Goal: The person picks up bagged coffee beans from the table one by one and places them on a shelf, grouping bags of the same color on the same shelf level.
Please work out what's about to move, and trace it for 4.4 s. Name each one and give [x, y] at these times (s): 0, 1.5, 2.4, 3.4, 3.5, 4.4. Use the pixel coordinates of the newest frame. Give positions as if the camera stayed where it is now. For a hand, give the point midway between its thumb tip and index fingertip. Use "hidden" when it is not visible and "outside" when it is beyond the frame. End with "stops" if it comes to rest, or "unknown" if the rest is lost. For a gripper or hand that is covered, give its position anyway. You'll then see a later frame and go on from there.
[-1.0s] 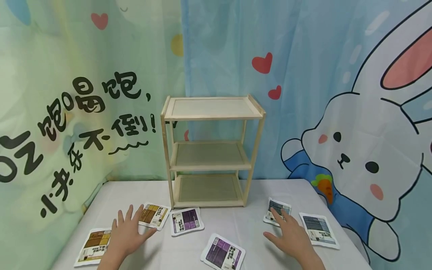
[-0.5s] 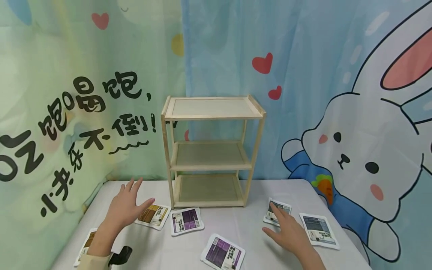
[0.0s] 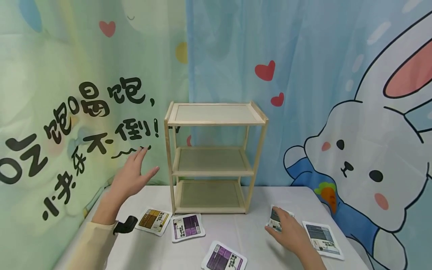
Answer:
gray-blue labeled coffee bag: [279, 218] [279, 218] [279, 217] [273, 209] [272, 207] [265, 188]
left hand: [171, 156] [188, 111] stops
right hand: [278, 212] [288, 215] [287, 213] [279, 204] [278, 203] [269, 186]

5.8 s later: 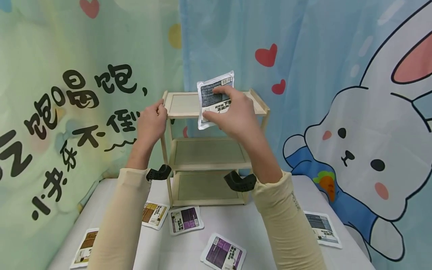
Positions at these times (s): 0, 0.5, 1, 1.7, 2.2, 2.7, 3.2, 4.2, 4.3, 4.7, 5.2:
gray-blue labeled coffee bag: [216, 100] [198, 90] [191, 85] [181, 99] [181, 102] [185, 102] stops
right hand: [223, 105] [209, 96] [202, 90] [196, 100] [198, 96] [208, 99] [217, 100] [253, 137] [256, 142] [266, 158] [277, 170]

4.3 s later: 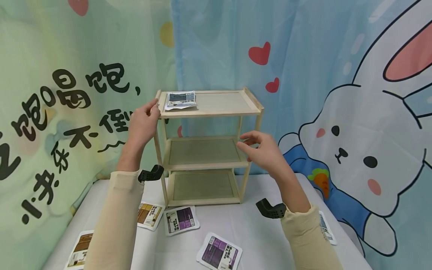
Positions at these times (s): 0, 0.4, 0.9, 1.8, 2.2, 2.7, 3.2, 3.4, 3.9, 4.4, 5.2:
gray-blue labeled coffee bag: [325, 228] [325, 228] [325, 228] [325, 228] [325, 228] [325, 228] [325, 228] [307, 225] [309, 224] [306, 222] [298, 208]
right hand: [251, 141] [260, 156] [271, 168] [293, 185] [305, 195] [320, 208] [323, 217] [324, 222] [325, 226] [318, 218] [310, 200]

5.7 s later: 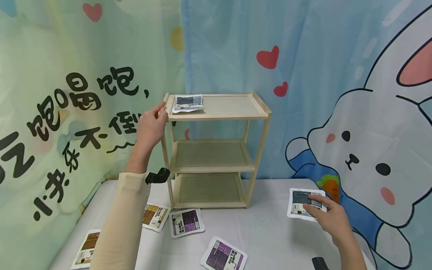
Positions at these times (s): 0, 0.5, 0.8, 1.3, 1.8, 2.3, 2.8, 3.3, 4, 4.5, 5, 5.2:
gray-blue labeled coffee bag: [306, 205] [301, 190] [300, 184] [291, 170] [281, 149] [266, 134] [258, 114] [247, 102] [239, 96] [231, 99] stops
right hand: [316, 194] [310, 181] [308, 175] [302, 162] [291, 143] [277, 129] [269, 112] [259, 101] [252, 94] [244, 96] [248, 96] [249, 97]

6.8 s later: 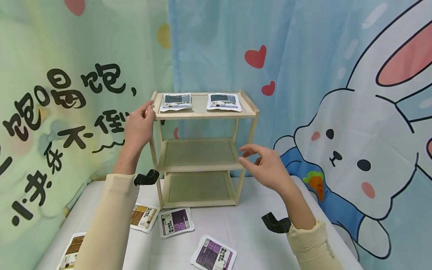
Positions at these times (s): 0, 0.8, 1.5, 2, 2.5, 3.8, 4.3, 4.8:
purple labeled coffee bag: [214, 255] [214, 255] [214, 254] [212, 253] [216, 235] [190, 159] [182, 147] [178, 147]
right hand: [252, 154] [248, 219] [230, 240] [226, 242] [230, 225] [207, 155] [200, 143] [196, 143]

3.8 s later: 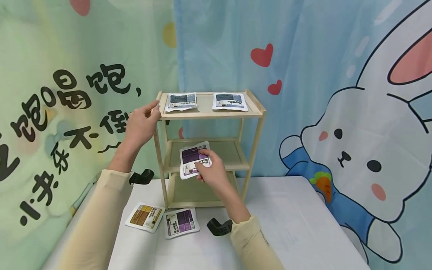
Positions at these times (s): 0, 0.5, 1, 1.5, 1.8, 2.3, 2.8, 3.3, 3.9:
purple labeled coffee bag: [196, 160] [188, 147] [183, 148] [182, 150] [183, 152] stops
right hand: [212, 156] [205, 143] [201, 144] [200, 146] [202, 148] [201, 149] [205, 151] [209, 152] [207, 163]

